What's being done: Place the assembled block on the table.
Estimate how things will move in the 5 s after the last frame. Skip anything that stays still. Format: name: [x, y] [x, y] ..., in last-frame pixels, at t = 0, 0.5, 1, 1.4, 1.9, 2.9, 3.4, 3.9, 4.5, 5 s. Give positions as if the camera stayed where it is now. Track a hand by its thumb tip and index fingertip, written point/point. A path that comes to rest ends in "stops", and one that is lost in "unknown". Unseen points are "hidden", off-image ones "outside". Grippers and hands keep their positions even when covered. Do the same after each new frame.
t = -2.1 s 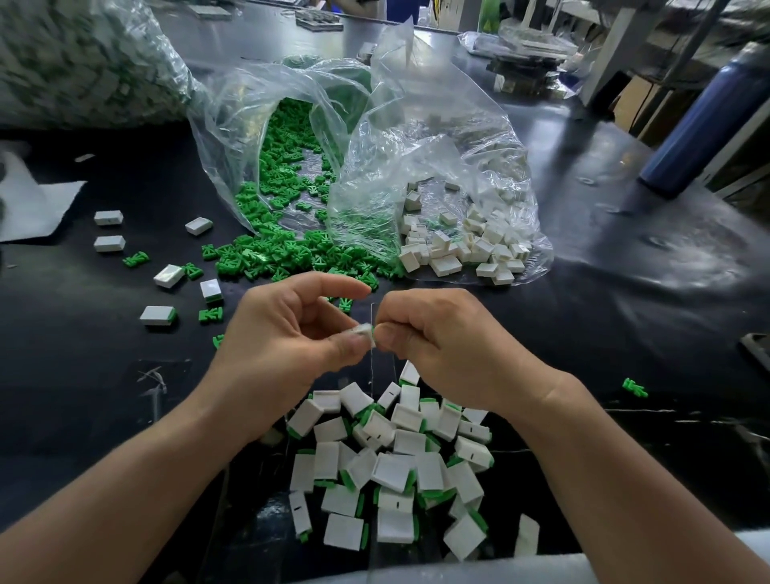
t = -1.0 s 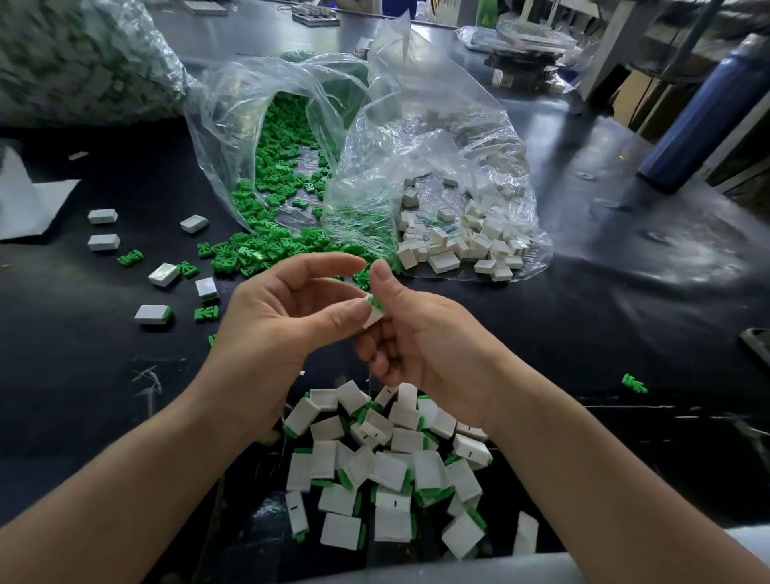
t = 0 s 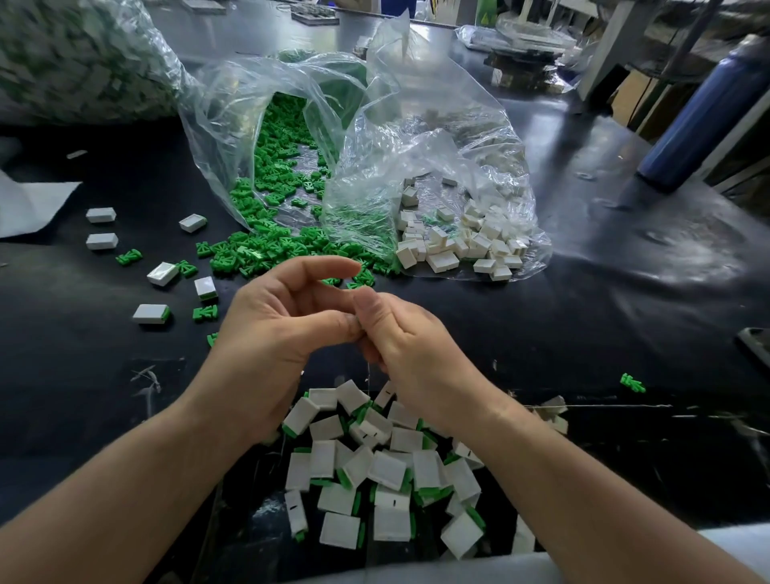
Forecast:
white plastic block: [366, 321] [367, 322] [368, 323] [360, 314] [357, 320] [432, 475] stops
green plastic insert: [366, 310] [366, 311] [365, 311] [362, 300] [368, 315] [432, 499] stops
white plastic block: [443, 260] [443, 260] [443, 260] [443, 260] [443, 260] [443, 260] [443, 279] [379, 305] [332, 309] [332, 305]
green plastic insert: hidden hidden hidden hidden hidden hidden hidden [342, 294] [342, 294] [361, 319]
left hand: [380, 348]/[368, 273] [361, 330]/[366, 279] [381, 343]/[364, 276] [364, 316]/[357, 269] [368, 321]/[364, 272] [368, 317]/[375, 304] [360, 310]/[370, 300] [352, 301]/[349, 276] [330, 318]/[335, 281] [349, 324]/[353, 299]
right hand: [348, 280]/[352, 336] [342, 285]/[356, 333] [362, 267]/[345, 349] [368, 278]/[365, 294] [361, 300]/[365, 309] [445, 270]/[443, 226] [439, 283]/[432, 258] [366, 301]/[370, 266] [365, 305]/[340, 270] [359, 321]/[337, 301]

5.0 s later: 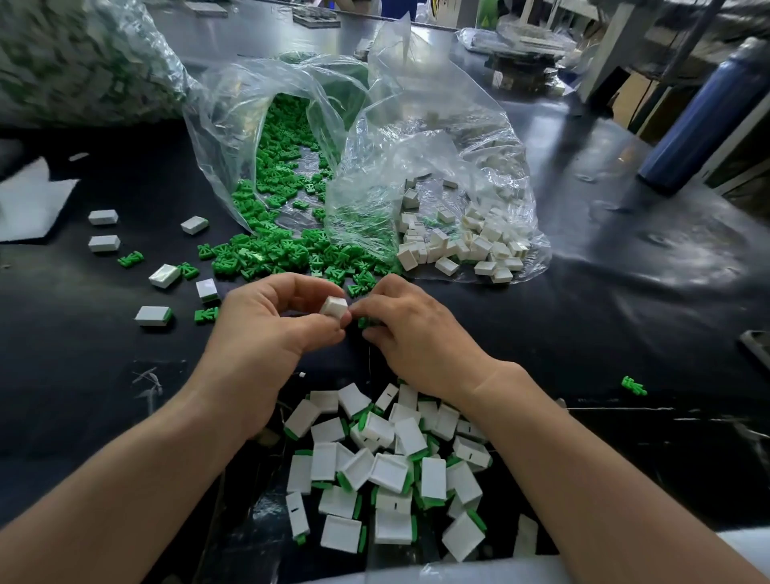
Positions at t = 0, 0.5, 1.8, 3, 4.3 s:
white plastic block: [333, 308] [322, 309] [350, 317] [354, 342] [368, 326]
green plastic insert: [362, 321] [384, 319] [368, 311] [363, 339] [369, 313]
left hand: [350, 326]/[354, 301] [342, 324]/[350, 293] [363, 325]/[366, 305] [365, 352]/[376, 297] [370, 321]/[382, 288]
right hand: [360, 323]/[338, 303] [371, 320]/[364, 308] [362, 307]/[365, 326] [364, 329]/[371, 341] [358, 274]/[350, 343]

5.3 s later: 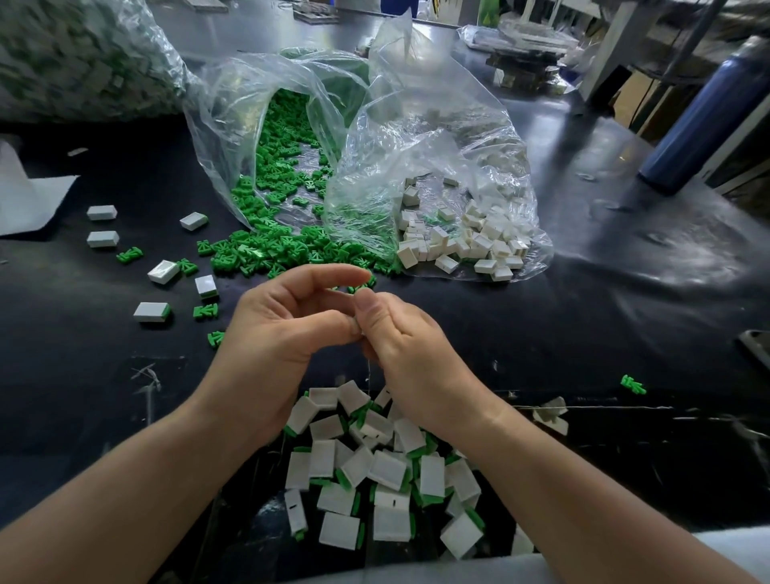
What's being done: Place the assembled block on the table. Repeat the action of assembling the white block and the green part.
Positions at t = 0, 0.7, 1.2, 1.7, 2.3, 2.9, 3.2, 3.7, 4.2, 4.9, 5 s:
white plastic block: hidden hidden hidden [368, 327] [360, 313] [385, 440] stops
green plastic insert: hidden hidden hidden [364, 315] [365, 304] [386, 403] [397, 457] stops
white plastic block: [485, 266] [485, 266] [485, 266] [485, 266] [485, 266] [485, 266] [485, 266] [409, 268] [343, 307] stops
left hand: [361, 330]/[379, 284] [362, 331]/[377, 277] [380, 347]/[377, 274] [369, 331]/[376, 269] [372, 328]/[366, 271] [425, 370]/[419, 312] [371, 322]/[380, 301] [358, 303]/[355, 275] [342, 303]/[335, 272] stops
right hand: [348, 282]/[351, 330] [350, 278]/[353, 331] [350, 277]/[350, 328] [354, 274]/[335, 338] [360, 292]/[361, 301] [432, 261]/[429, 259] [483, 263]/[500, 245] [411, 272]/[413, 258] [373, 299]/[358, 277] [375, 290]/[358, 264] [368, 300]/[344, 269]

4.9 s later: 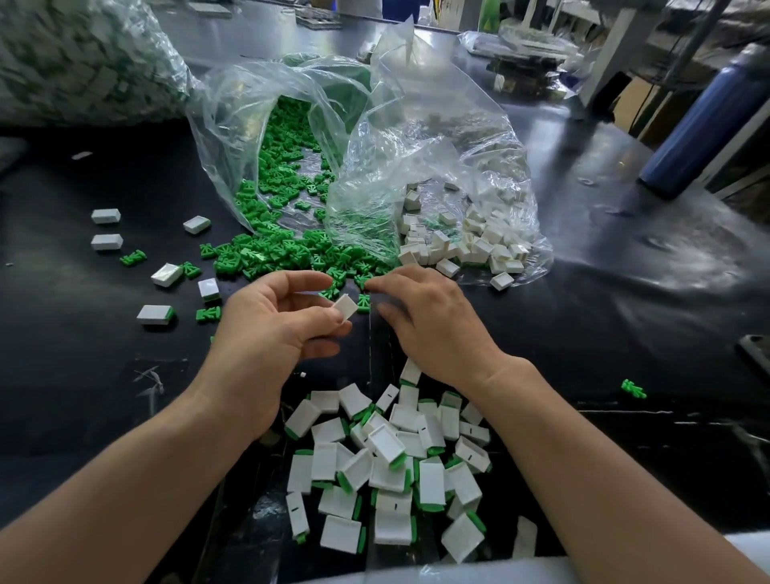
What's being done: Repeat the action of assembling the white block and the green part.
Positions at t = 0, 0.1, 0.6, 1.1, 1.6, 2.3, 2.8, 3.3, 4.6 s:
white plastic block: [344, 307] [345, 307] [348, 311] [356, 312] [357, 312] [356, 313] [358, 321] [356, 338] [365, 324]
green plastic insert: [363, 302] [363, 303] [372, 296] [384, 287] [371, 295] [365, 306] [368, 319] [365, 339] [367, 315]
left hand: [343, 308]/[338, 278] [343, 308]/[338, 278] [345, 310]/[343, 280] [358, 317]/[359, 285] [361, 324]/[361, 290] [364, 318]/[362, 287] [371, 328]/[362, 274] [370, 346]/[374, 283] [381, 338]/[377, 279]
right hand: [376, 293]/[359, 268] [370, 304]/[345, 273] [371, 310]/[361, 305] [387, 276]/[380, 278] [375, 291]/[361, 288] [365, 295]/[373, 324] [371, 309]/[386, 334] [365, 330]/[387, 344] [358, 275]/[339, 337]

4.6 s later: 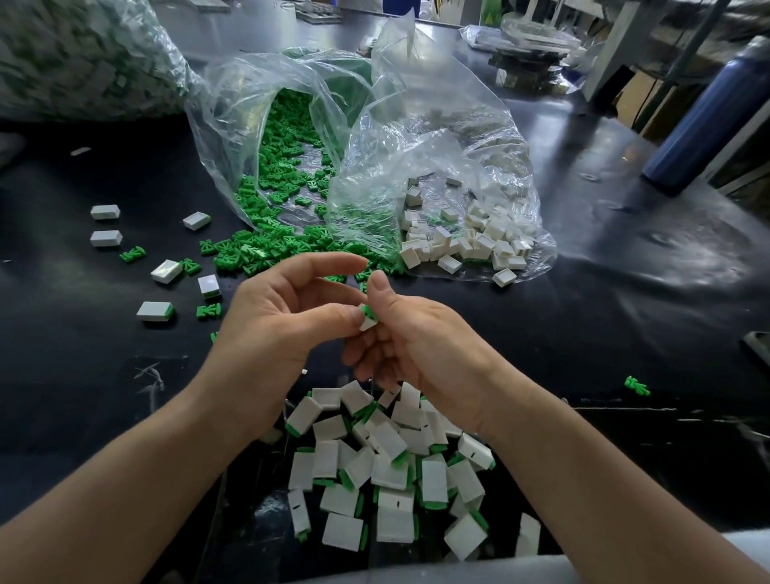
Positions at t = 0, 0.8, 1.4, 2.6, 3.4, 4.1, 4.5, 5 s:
white plastic block: [367, 320] hidden hidden [419, 445] stops
green plastic insert: [369, 312] hidden hidden [424, 468] stops
white plastic block: [504, 277] [504, 277] [504, 277] hidden [354, 307] [344, 312] [336, 308] [349, 309]
green plastic insert: [369, 288] [369, 288] [369, 288] [369, 288] [378, 299] [385, 306] [383, 300] [379, 290]
left hand: [383, 335]/[379, 275] [366, 335]/[384, 280] [375, 351]/[380, 278] [421, 360]/[420, 310] [362, 310]/[355, 282] [352, 319]/[347, 279] [345, 313]/[346, 278] [359, 312]/[352, 299]
right hand: [359, 272]/[340, 334] [349, 279]/[353, 338] [350, 280]/[356, 339] [465, 252]/[469, 249] [345, 328]/[353, 301] [382, 307]/[366, 291] [397, 293]/[391, 284] [379, 289]/[375, 280]

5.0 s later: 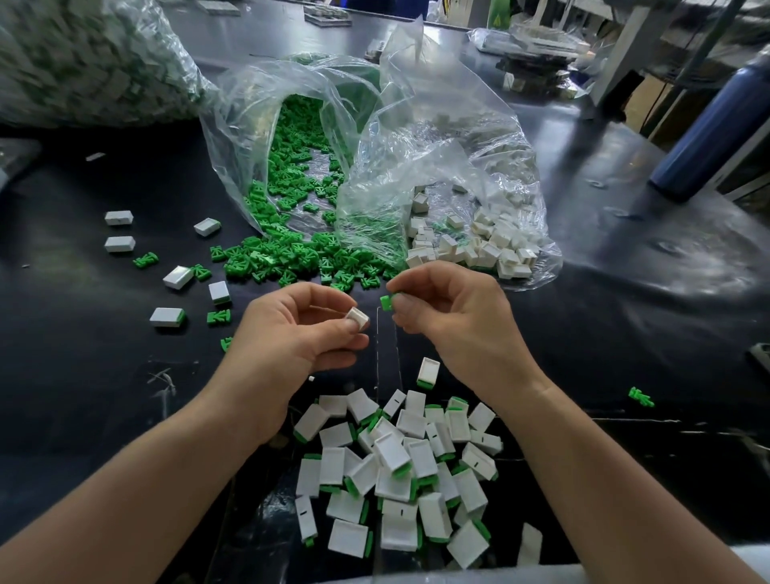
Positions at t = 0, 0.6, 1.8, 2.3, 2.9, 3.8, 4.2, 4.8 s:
white plastic block: [356, 319] [363, 326] [372, 354] [369, 322] [377, 326] [379, 330] [379, 337] hidden
green plastic insert: [386, 302] [373, 320] hidden [388, 317] [391, 326] [384, 321] [383, 329] hidden
left hand: [366, 321]/[359, 309] [376, 335]/[371, 319] [381, 367]/[389, 307] [379, 336]/[370, 280] [385, 339]/[383, 284] [391, 336]/[384, 277] [379, 330]/[389, 281] [389, 329]/[365, 263]
right hand: [385, 299]/[382, 291] [368, 320]/[359, 315] [375, 344]/[392, 356] [384, 281]/[379, 342] [375, 281]/[360, 344] [366, 290]/[360, 339] [368, 284]/[364, 361] [361, 292]/[334, 315]

